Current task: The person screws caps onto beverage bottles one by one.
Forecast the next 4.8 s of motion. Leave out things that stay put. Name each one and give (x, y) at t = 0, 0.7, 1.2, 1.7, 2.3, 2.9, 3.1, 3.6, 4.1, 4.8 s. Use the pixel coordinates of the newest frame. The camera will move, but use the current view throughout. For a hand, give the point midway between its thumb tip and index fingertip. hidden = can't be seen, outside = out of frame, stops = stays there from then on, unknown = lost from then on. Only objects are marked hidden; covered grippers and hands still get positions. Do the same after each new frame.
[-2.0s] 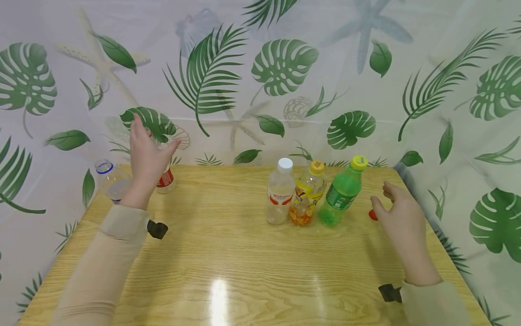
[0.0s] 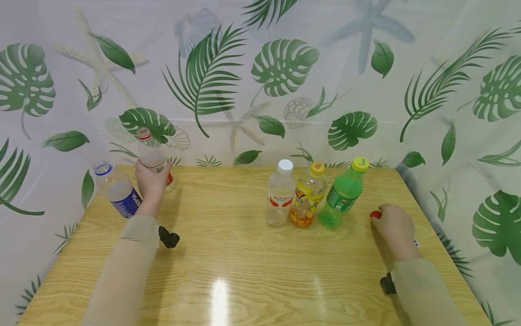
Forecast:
clear bottle with red label: (156, 162) (157, 161) (157, 161) (160, 163) (161, 161) (168, 159) (171, 158) (181, 152) (199, 153) (221, 168)
left hand: (172, 160) (175, 164) (177, 166) (179, 166) (181, 160) (187, 162) (189, 160) (201, 155) (218, 159) (239, 171)

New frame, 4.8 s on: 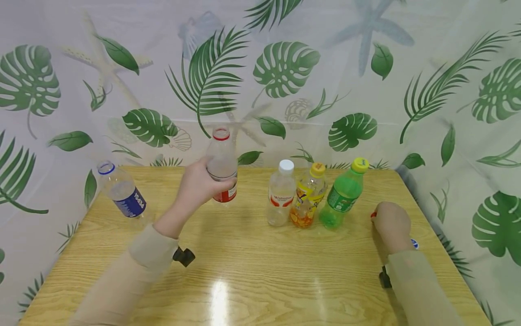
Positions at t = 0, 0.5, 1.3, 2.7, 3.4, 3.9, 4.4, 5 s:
clear bottle with red label: (223, 168) (238, 185) (251, 209) (257, 223) stops
left hand: (240, 171) (254, 186) (266, 207) (272, 219) stops

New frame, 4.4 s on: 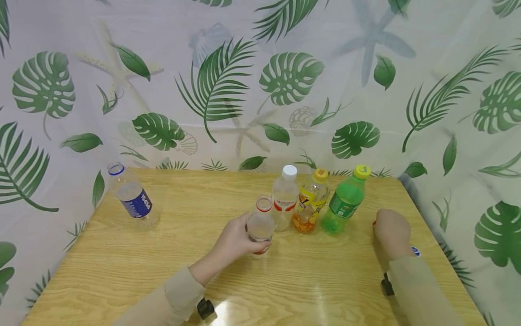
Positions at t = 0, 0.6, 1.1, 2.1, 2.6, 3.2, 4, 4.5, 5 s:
red bottle cap: (374, 224) (380, 218) (390, 202) (410, 168) (429, 152) (416, 137) (344, 140) (311, 154) (292, 167)
right hand: (378, 222) (382, 219) (387, 202) (404, 168) (421, 155) (410, 142) (343, 142) (313, 153) (295, 166)

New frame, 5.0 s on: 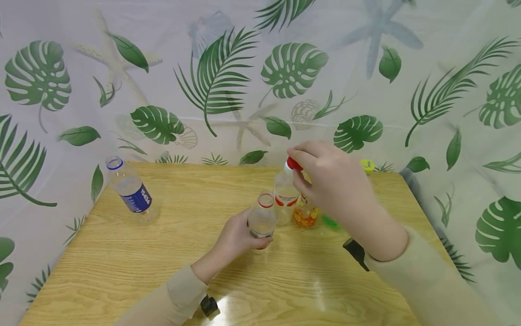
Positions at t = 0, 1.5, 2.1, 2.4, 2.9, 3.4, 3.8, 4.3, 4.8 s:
red bottle cap: (295, 163) (266, 198) stops
right hand: (298, 161) (275, 194) (269, 195) (270, 194) (274, 198) (270, 190) (272, 195) stops

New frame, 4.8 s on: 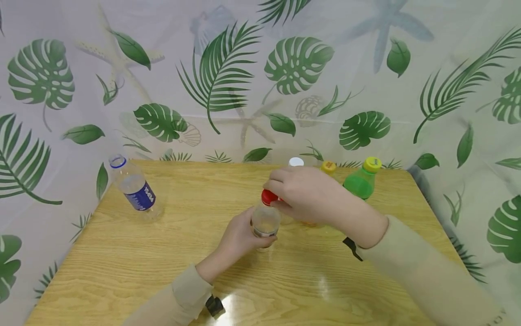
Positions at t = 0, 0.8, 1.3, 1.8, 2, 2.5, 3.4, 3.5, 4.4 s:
right hand: (279, 195) (281, 198) (279, 198) (280, 201) (280, 202) (278, 198) (283, 218) (282, 219) (278, 219)

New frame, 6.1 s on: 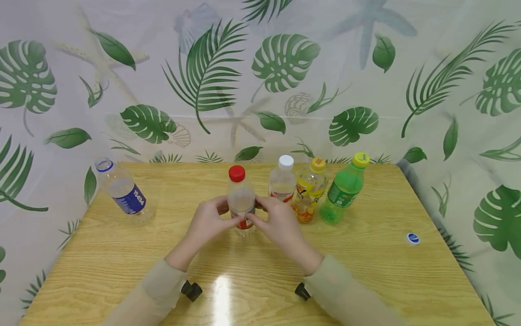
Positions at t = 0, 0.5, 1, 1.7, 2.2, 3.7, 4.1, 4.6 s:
clear bottle with red label: (241, 203) (245, 195) (248, 192) stops
red bottle cap: (237, 173) (241, 166) (249, 162) (253, 164) stops
left hand: (251, 205) (254, 198) (257, 194) (259, 195) (260, 196) (254, 201) (245, 205) (239, 205)
right hand: (258, 203) (261, 199) (263, 201) (265, 202) (265, 203) (270, 209) (275, 215) (291, 220)

